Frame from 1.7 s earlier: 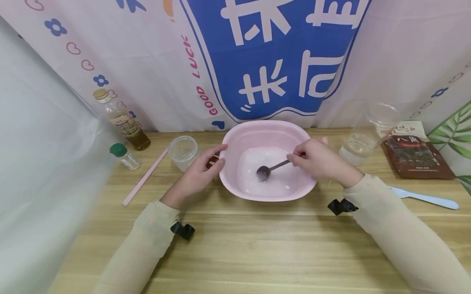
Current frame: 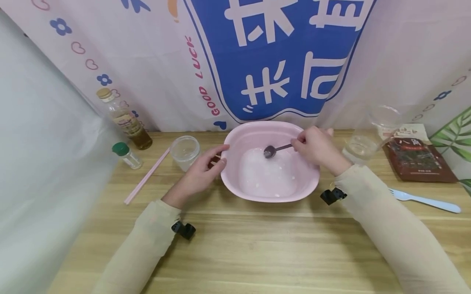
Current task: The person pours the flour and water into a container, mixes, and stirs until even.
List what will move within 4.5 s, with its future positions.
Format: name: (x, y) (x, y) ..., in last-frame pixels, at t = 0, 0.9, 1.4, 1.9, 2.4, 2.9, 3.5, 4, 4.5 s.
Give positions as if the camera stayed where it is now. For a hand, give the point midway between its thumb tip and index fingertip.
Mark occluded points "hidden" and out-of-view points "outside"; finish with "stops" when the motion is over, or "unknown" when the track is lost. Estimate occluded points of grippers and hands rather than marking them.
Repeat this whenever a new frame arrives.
dark brown plastic spoon: (279, 149) (276, 160) (269, 164) (280, 164) (281, 178) (286, 164) (280, 170) (285, 178) (279, 168)
right hand: (289, 148) (287, 155) (283, 161) (293, 158) (293, 169) (299, 159) (294, 164) (298, 169) (291, 162)

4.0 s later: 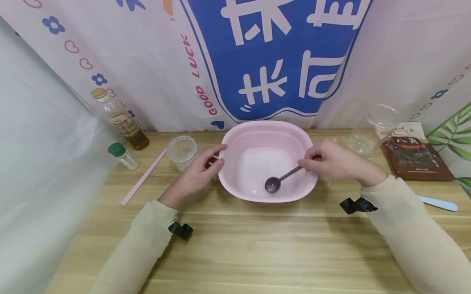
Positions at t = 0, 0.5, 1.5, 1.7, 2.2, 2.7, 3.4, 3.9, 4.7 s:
dark brown plastic spoon: (283, 178) (277, 168) (275, 156) (273, 157) (273, 161) (256, 169) (262, 167) (258, 168) (256, 166)
right hand: (296, 168) (289, 162) (287, 154) (284, 155) (284, 156) (268, 163) stops

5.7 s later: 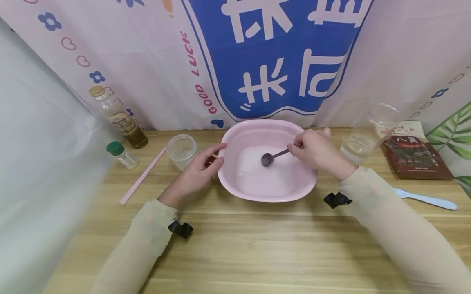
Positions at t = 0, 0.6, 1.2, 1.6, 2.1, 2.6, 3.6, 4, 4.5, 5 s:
dark brown plastic spoon: (276, 155) (260, 162) (254, 157) (260, 147) (255, 150) (262, 162) (256, 178) (253, 172) (255, 166) (257, 165)
right hand: (287, 151) (269, 156) (258, 151) (263, 145) (258, 150) (268, 159) (264, 170) (260, 168) (264, 163) (265, 161)

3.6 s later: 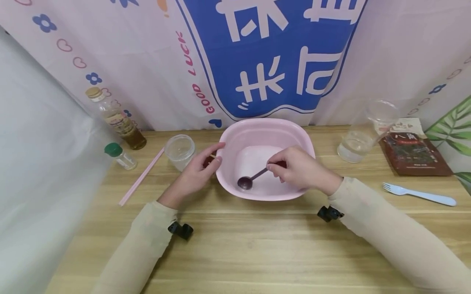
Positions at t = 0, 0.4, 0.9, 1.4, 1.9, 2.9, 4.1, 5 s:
dark brown plastic spoon: (255, 177) (251, 171) (253, 165) (255, 164) (253, 174) (251, 166) (257, 161) (283, 150)
right hand: (262, 169) (258, 167) (262, 162) (263, 160) (262, 168) (260, 162) (266, 159) (287, 146)

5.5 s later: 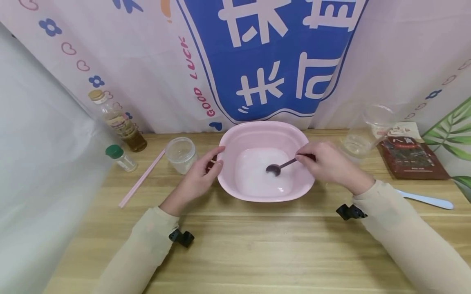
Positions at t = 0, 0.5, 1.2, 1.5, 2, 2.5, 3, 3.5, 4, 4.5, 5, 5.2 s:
dark brown plastic spoon: (283, 166) (280, 152) (258, 158) (252, 169) (284, 158) (295, 161) (293, 161) (271, 167) (275, 156) (257, 170) (273, 156) (277, 152)
right hand: (289, 159) (285, 151) (263, 155) (259, 163) (294, 153) (297, 154) (296, 155) (277, 159) (279, 154) (267, 165) (277, 154) (280, 153)

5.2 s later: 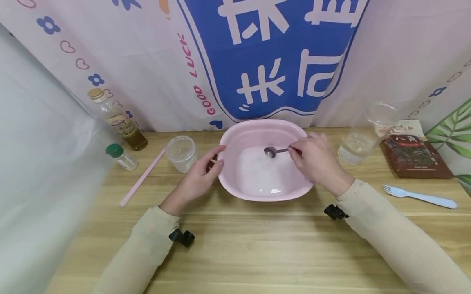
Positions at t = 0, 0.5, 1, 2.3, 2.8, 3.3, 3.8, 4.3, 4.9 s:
dark brown plastic spoon: (278, 151) (264, 176) (293, 157) (279, 169) (269, 153) (273, 168) (268, 153) (286, 166) (280, 149)
right hand: (281, 151) (273, 170) (297, 156) (287, 164) (276, 154) (281, 163) (274, 154) (292, 160) (283, 150)

